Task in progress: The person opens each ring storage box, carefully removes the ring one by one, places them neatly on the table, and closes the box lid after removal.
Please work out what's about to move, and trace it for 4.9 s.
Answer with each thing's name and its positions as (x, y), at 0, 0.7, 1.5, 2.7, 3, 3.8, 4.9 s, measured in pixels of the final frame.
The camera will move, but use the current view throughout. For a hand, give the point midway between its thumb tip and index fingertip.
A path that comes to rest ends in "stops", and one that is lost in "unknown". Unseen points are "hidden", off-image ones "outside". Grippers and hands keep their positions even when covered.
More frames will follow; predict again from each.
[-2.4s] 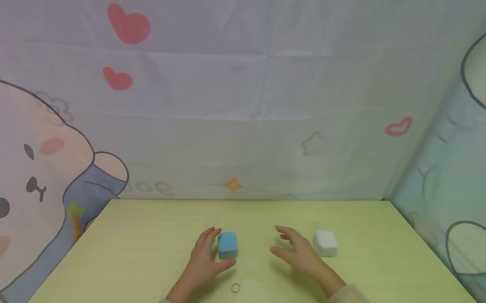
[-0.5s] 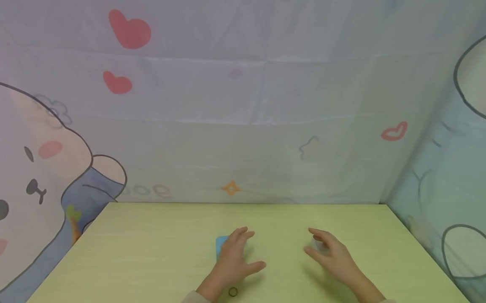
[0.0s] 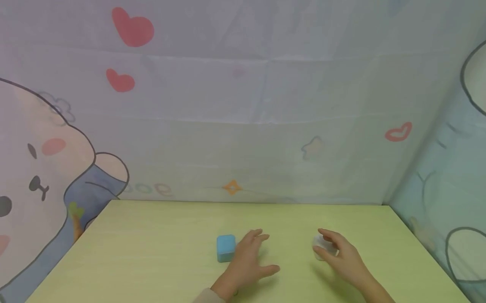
white ring box: (323, 247) (323, 247) (324, 246) (317, 248) (313, 250) (304, 251) (298, 253)
left hand: (270, 244) (282, 249) (288, 251) (287, 250) (286, 250) (287, 249) (290, 250)
right hand: (310, 232) (316, 233) (320, 235) (311, 239) (308, 240) (300, 242) (295, 245)

